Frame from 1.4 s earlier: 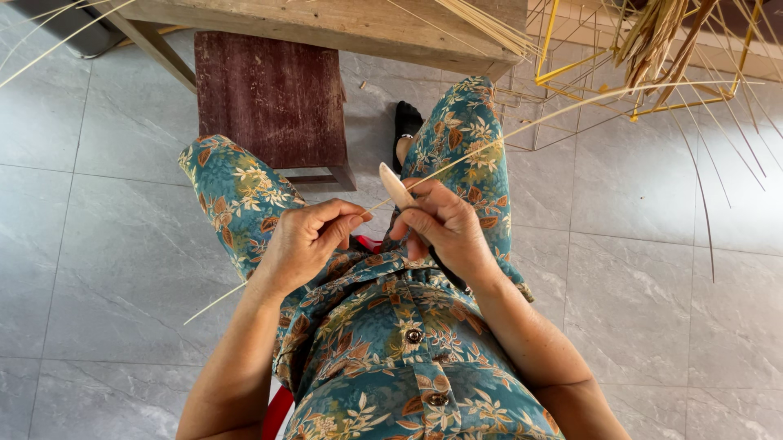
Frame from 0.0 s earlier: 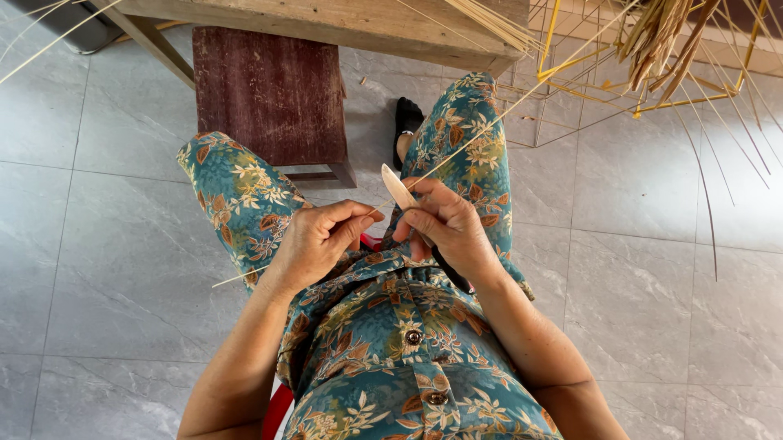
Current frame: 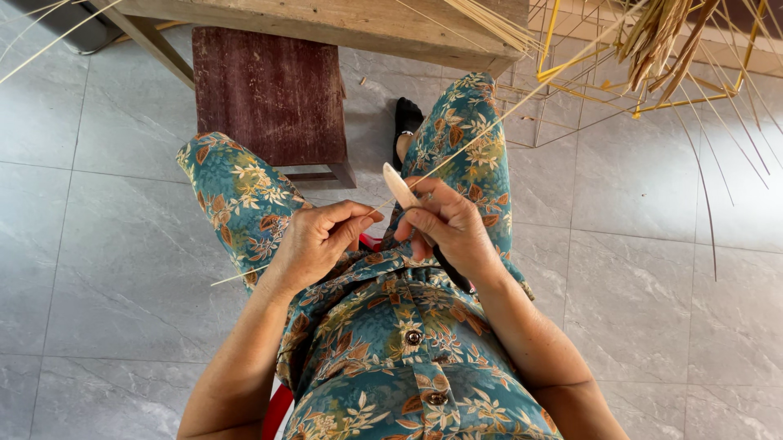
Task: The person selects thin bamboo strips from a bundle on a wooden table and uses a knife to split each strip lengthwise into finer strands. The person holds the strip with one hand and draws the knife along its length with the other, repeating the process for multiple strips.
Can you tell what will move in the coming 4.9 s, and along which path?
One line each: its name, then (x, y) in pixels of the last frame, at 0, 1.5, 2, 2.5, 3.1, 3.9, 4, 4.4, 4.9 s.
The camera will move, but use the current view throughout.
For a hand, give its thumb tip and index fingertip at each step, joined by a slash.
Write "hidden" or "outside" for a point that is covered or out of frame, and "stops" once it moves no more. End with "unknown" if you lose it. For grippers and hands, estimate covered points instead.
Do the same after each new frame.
black-handled knife: (423, 225) (462, 204) (464, 203) (429, 220) (426, 221) (476, 201) (493, 196) (510, 194) (457, 211)
thin bamboo strip: (434, 169) (467, 156) (428, 174) (413, 182) (365, 211) (311, 227) (307, 225) (302, 227) (290, 241)
left hand: (369, 221)/(377, 216) (359, 218)/(369, 221) (342, 221)/(350, 221) (357, 216)/(365, 212) (357, 218)/(364, 212) (345, 216)/(349, 208) (341, 218)/(346, 208) (332, 218)/(340, 209) (340, 225)/(347, 216)
right hand: (414, 211)/(407, 187) (450, 185)/(448, 162) (453, 183)/(452, 159) (419, 203)/(413, 179) (418, 206)/(411, 185) (470, 177)/(468, 156) (493, 170)/(491, 148) (515, 168)/(518, 135) (450, 189)/(447, 165)

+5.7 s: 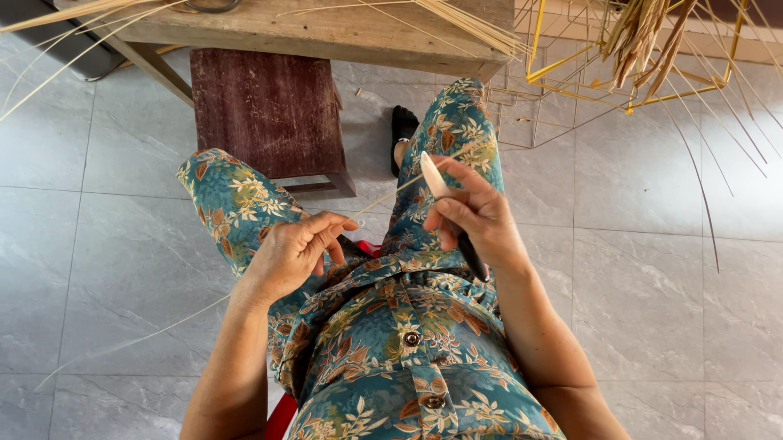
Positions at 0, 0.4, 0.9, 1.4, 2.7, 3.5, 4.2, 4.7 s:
black-handled knife: (451, 216) (471, 203) (533, 186) (480, 199) (466, 203) (436, 222) (484, 198) (443, 215)
thin bamboo strip: (281, 258) (280, 255) (273, 253) (280, 257) (286, 259) (309, 250) (306, 248) (351, 219)
left hand: (338, 227)/(353, 223) (335, 229)/(348, 228) (324, 226)/(335, 226) (329, 233)/(341, 236) (342, 232)/(352, 235) (353, 229)/(364, 222) (351, 225)/(359, 227) (356, 221)/(365, 220)
right hand: (445, 198)/(441, 163) (466, 182)/(464, 156) (534, 158)/(531, 135) (476, 179)/(475, 150) (463, 179)/(460, 160) (424, 203)/(416, 182) (479, 178)/(475, 148) (431, 200)/(425, 180)

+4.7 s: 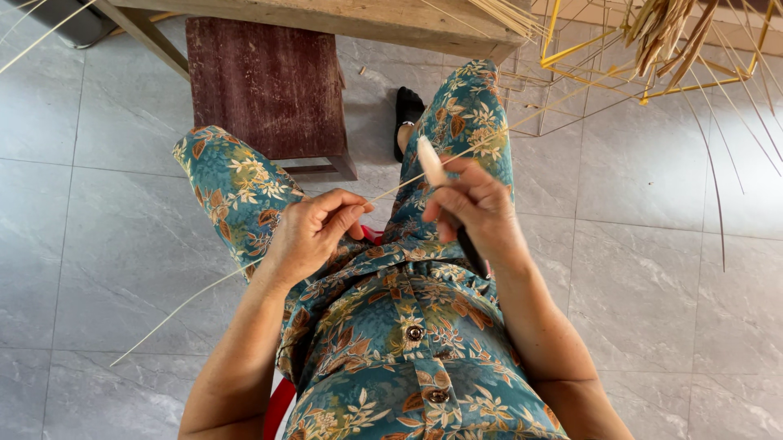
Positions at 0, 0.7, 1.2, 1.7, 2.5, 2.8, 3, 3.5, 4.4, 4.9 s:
black-handled knife: (450, 205) (473, 199) (582, 181) (552, 183) (534, 155) (533, 136) (525, 138) (541, 144) (434, 91) (441, 6)
thin bamboo strip: (355, 207) (340, 218) (316, 155) (373, 95) (380, 66) (373, 71) (376, 69) (393, 55) (337, 46) (277, 30)
left hand: (361, 209)/(370, 208) (365, 215)/(372, 214) (265, 163)/(267, 160) (290, 117)/(275, 86) (318, 135)/(315, 123) (324, 128)/(321, 118) (323, 124)/(320, 115) (326, 133)/(324, 122) (324, 133)/(320, 127) (324, 126)/(321, 120)
right hand: (439, 189)/(433, 168) (474, 179)/(468, 152) (604, 146)/(605, 131) (573, 145)/(573, 136) (555, 117)/(554, 107) (552, 99)/(551, 89) (547, 99)/(547, 89) (572, 105)/(570, 97) (428, 37)/(423, 37) outside

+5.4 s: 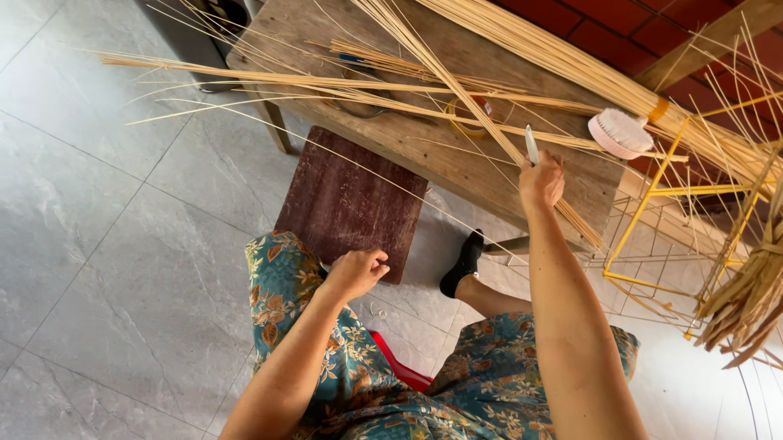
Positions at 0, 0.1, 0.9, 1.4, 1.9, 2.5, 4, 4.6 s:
black-handled knife: (536, 165) (537, 163) (544, 177) (555, 165) (577, 177) (666, 247) (517, 387) (520, 402)
thin bamboo strip: hidden hidden hidden hidden hidden (502, 118) (430, 211) (442, 227)
thin bamboo strip: hidden hidden hidden hidden hidden (507, 115) (427, 201) (461, 200)
left hand: (386, 267)/(384, 259) (387, 266)/(383, 257) (387, 271)/(384, 262) (387, 267)/(384, 258) (388, 275)/(384, 263) (391, 283)/(387, 270) (462, 299)/(475, 289) (487, 333)/(506, 317)
right hand: (523, 147)/(533, 147) (524, 146)/(534, 149) (531, 165)/(541, 162) (541, 144)/(550, 152) (563, 163)/(573, 166) (656, 215)/(653, 220) (489, 381)/(490, 368) (484, 384)/(483, 383)

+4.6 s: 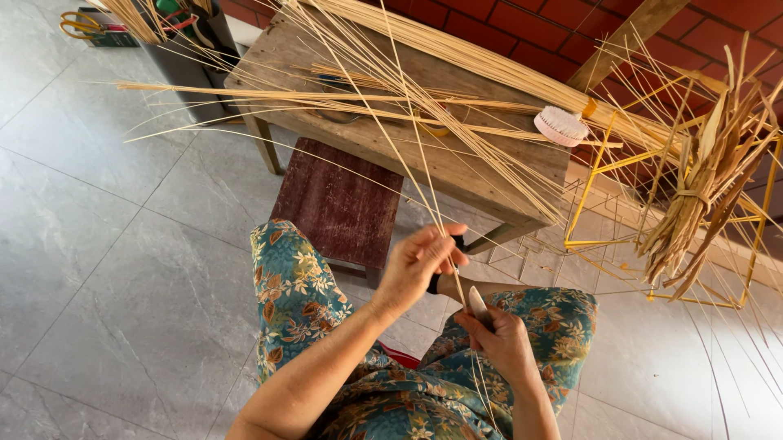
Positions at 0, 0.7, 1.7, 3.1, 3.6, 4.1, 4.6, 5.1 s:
black-handled knife: (492, 329) (483, 282) (520, 183) (459, 332) (472, 364) (486, 358) (477, 367) (488, 373)
thin bamboo strip: (410, 177) (353, 211) (167, 323) (400, 280) (451, 314) (457, 333) (448, 362) (432, 353)
thin bamboo strip: (422, 153) (371, 184) (469, 125) hidden hidden hidden hidden hidden
left hand: (449, 242)/(464, 234) (399, 215)/(409, 209) (178, 319)/(186, 328) (318, 258)/(324, 245) (368, 304)/(376, 293) (403, 347)/(416, 334) (446, 363)/(457, 353) (443, 357)/(448, 355)
right hand: (460, 316)/(460, 320) (455, 268)/(452, 262) (489, 181)/(485, 179) (450, 318)/(452, 269) (464, 362)/(470, 314) (482, 364)/(478, 338) (471, 369)/(469, 340) (482, 347)/(478, 338)

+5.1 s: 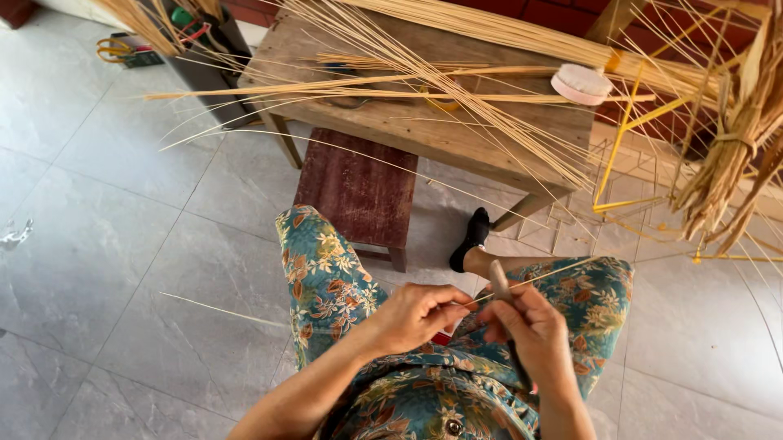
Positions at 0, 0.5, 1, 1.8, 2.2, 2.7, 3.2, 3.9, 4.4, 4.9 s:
black-handled knife: (511, 328) (565, 313) (644, 323) (611, 325) (588, 336) (599, 326) (536, 326) (617, 317) (498, 327) (630, 330)
thin bamboo strip: (453, 310) (436, 303) (424, 298) (437, 301) (440, 297) (445, 301) (447, 297) (429, 305) (453, 309) (454, 312)
left hand: (463, 311)/(468, 310) (441, 304)/(446, 303) (404, 305)/(411, 306) (411, 307)/(420, 310) (427, 299)/(435, 303) (434, 305)/(438, 311) (450, 298)/(456, 303) (442, 305)/(449, 311) (455, 313)/(461, 319) (446, 318)/(451, 325)
right hand: (504, 302)/(499, 294) (568, 284)/(563, 269) (665, 296)/(664, 279) (620, 295)/(620, 279) (595, 304)/(599, 268) (614, 290)/(609, 275) (533, 297)/(534, 267) (631, 280)/(629, 262) (492, 309)/(488, 294) (637, 297)/(635, 274)

